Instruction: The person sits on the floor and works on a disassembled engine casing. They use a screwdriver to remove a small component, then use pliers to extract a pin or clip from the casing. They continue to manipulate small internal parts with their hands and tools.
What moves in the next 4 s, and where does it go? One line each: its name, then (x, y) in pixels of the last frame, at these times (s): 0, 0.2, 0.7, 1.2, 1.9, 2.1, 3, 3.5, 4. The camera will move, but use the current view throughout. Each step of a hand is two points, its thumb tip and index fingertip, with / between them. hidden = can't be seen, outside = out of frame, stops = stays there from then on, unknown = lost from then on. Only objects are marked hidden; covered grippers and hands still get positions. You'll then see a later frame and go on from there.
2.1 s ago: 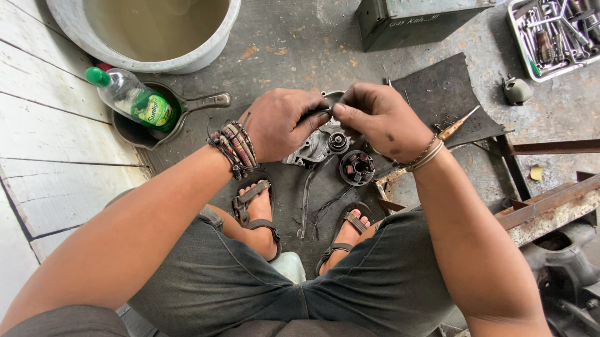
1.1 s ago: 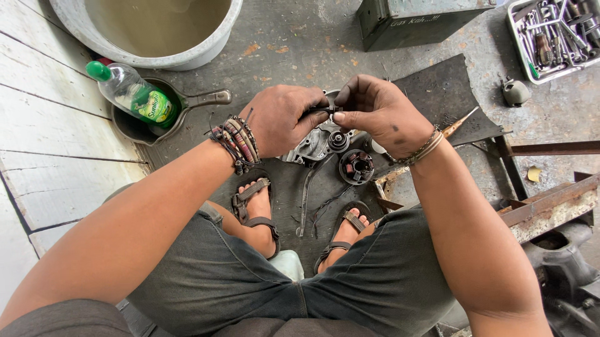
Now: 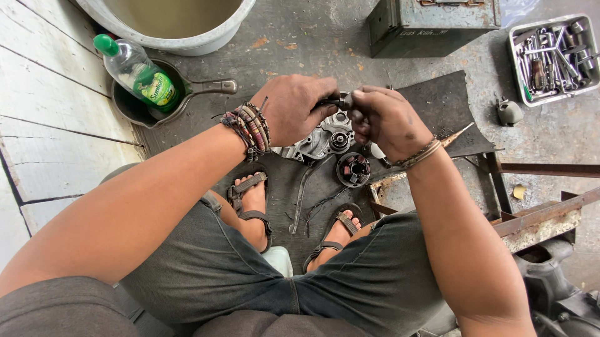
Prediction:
dark metal bolt: (332, 102) (331, 102) (335, 100) (330, 104) (326, 110) stops
left hand: (334, 107)/(332, 102) (333, 107)/(334, 103) (336, 105)/(338, 98) (331, 108)/(329, 106) (332, 114)/(324, 116) (329, 113)/(324, 115) (326, 120)/(327, 115) (326, 119)/(325, 113) (329, 116)/(325, 113)
right hand: (356, 97)/(350, 101) (345, 99)/(345, 107) (359, 96)/(354, 100) (343, 99)/(343, 109) (339, 112)/(339, 113) (343, 104)/(341, 115) (336, 113)/(337, 117) stops

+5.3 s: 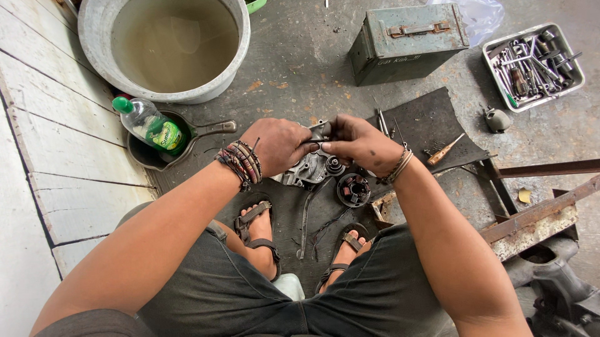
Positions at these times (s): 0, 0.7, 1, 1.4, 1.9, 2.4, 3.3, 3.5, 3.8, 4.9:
dark metal bolt: (316, 140) (314, 141) (316, 140) (315, 140) (317, 140) (314, 139) (315, 139) (318, 139) (316, 137) (320, 124)
left hand: (314, 147)/(301, 148) (315, 147)/(304, 147) (314, 146)/(302, 147) (313, 146)/(303, 147) (315, 145)/(303, 147) (315, 145)/(304, 146) (314, 144)/(304, 145) (315, 143)/(305, 145) (314, 142)/(304, 144) (312, 125)/(315, 115)
right hand: (321, 143)/(322, 140) (324, 142)/(324, 140) (326, 136)/(328, 143) (326, 130)/(328, 147) (326, 134)/(326, 141) (326, 139)/(328, 142) (324, 143)/(325, 139) (320, 149)/(324, 134) (330, 130)/(330, 132) (332, 115)/(331, 128)

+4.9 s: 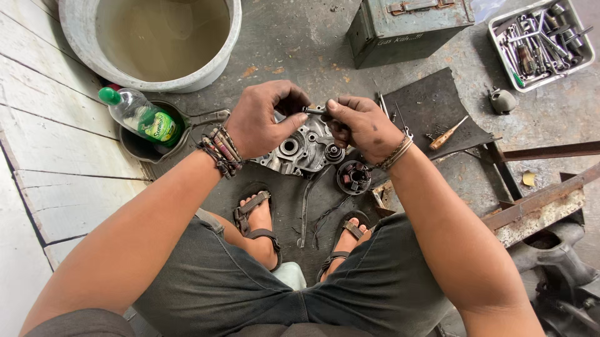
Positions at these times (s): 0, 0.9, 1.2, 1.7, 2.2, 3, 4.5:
dark metal bolt: (314, 111) (311, 113) (302, 120) (258, 134) (259, 171) hidden hidden
left hand: (305, 113)/(308, 102) (307, 117)/(309, 113) (298, 124)/(294, 121) (253, 137)/(251, 134) (262, 179)/(261, 176) (262, 174)/(262, 174) (261, 169)/(254, 172)
right hand: (328, 101)/(327, 115) (316, 110)/(316, 121) (307, 112)/(313, 123) (267, 125)/(273, 131) (285, 132)/(288, 135) (281, 120)/(285, 123) (275, 136)/(285, 133)

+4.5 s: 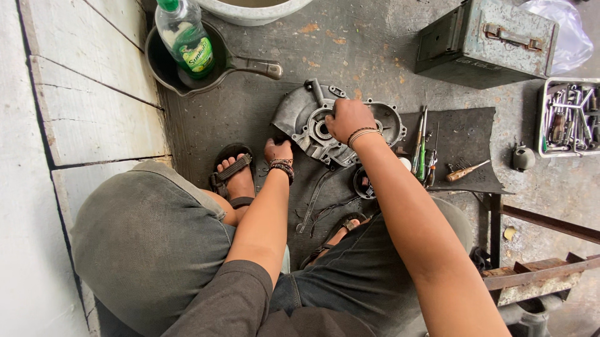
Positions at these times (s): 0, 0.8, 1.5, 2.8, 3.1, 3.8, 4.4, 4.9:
left hand: (287, 141)/(275, 140) (283, 127)/(284, 135) (280, 127)/(283, 134) (281, 127)/(284, 135) (282, 127)/(286, 135) (285, 127)/(286, 136) (288, 130)/(287, 138) (289, 130)/(287, 138)
right hand: (329, 118)/(338, 118) (296, 138)/(300, 130) (309, 126)/(299, 122) (307, 130)/(299, 126) (308, 134)/(300, 127) (297, 127)/(300, 126) (292, 131)/(293, 129) (299, 124)/(299, 126)

